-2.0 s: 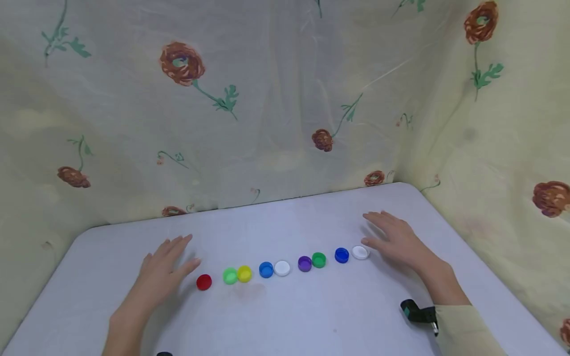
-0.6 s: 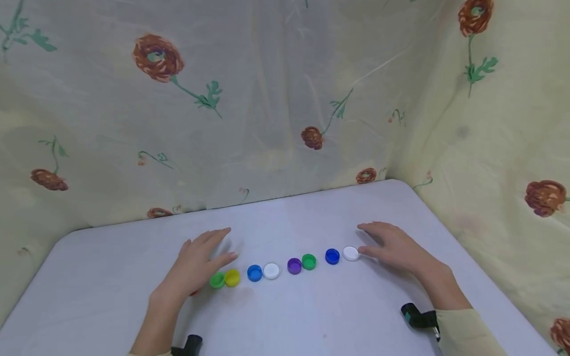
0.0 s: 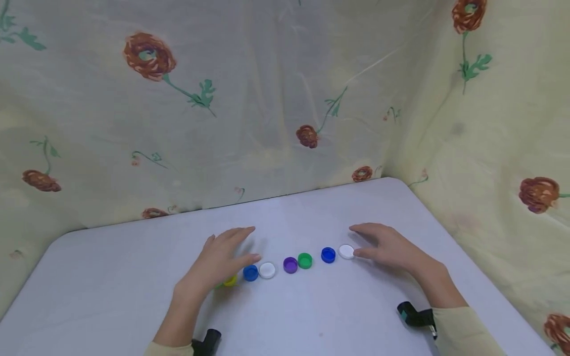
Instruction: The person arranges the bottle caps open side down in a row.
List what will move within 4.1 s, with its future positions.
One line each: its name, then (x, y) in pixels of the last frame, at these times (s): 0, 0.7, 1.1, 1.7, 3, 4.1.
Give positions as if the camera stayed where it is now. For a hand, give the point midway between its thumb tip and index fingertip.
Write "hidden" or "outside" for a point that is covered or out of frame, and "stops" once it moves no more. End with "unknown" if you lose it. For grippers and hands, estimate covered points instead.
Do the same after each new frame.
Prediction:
left hand: (266, 237) (290, 242) (303, 244) (323, 245) (339, 246) (345, 239)

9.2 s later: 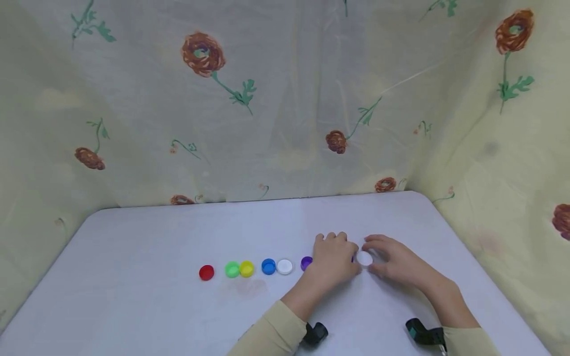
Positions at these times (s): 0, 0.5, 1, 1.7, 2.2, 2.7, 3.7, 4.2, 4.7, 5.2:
dark blue bottle cap: (350, 259) (350, 259) (344, 258) (345, 253) (345, 249) stops
left hand: (360, 254) (350, 252) (344, 252) (344, 246) (348, 243) (347, 242) (344, 242) (347, 239) (345, 240) (346, 244)
right hand: (366, 253) (356, 252) (349, 251) (349, 246) (350, 246) (349, 242) (350, 242) (352, 241) (348, 243) (348, 244)

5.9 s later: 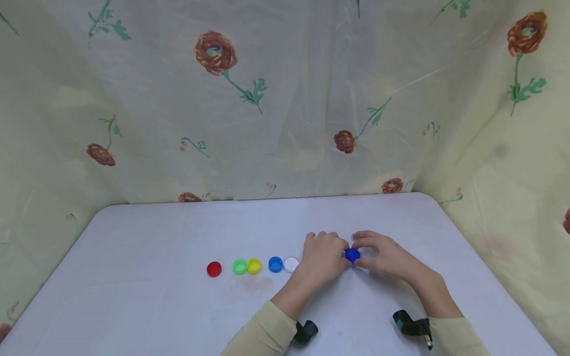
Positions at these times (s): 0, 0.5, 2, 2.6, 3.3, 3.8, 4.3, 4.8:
dark green bottle cap: hidden hidden (336, 258) (329, 260) (329, 260) (331, 255) (332, 250) (331, 247)
left hand: (351, 250) (349, 253) (346, 254) (335, 254) (329, 256) (329, 250) (331, 244) (333, 242)
right hand: (356, 251) (354, 254) (349, 254) (340, 254) (334, 256) (336, 251) (337, 247) (336, 244)

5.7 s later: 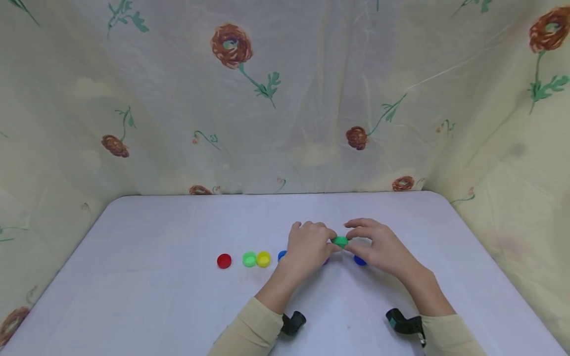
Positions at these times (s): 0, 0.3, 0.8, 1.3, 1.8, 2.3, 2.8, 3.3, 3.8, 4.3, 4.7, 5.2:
dark green bottle cap: (340, 241) (341, 242) (343, 241) (346, 239) (343, 240) (341, 240) (342, 244) (342, 250) (343, 255) stops
left hand: (341, 239) (342, 240) (343, 238) (347, 234) (345, 236) (344, 237) (343, 242) (343, 247) (343, 249) (340, 251) (339, 252) (327, 250)
right hand: (348, 240) (348, 241) (349, 237) (351, 236) (348, 240) (347, 237) (348, 241) (349, 248) (348, 251) (349, 252) (348, 251) (337, 251)

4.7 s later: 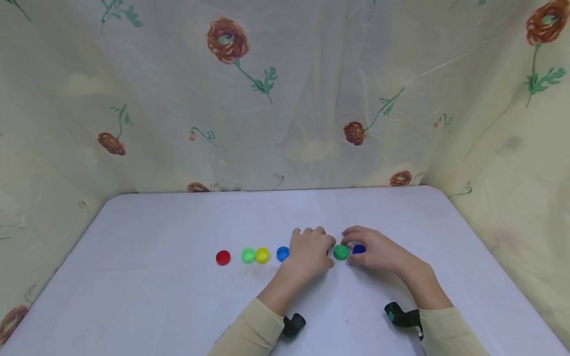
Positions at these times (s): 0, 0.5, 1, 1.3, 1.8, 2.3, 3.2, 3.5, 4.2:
purple bottle cap: (327, 253) (321, 252) (321, 253) (322, 252) (323, 250) (325, 243) stops
left hand: (337, 247) (326, 246) (323, 247) (324, 247) (325, 245) (328, 237) stops
right hand: (346, 247) (335, 246) (327, 246) (327, 247) (326, 245) (330, 239) stops

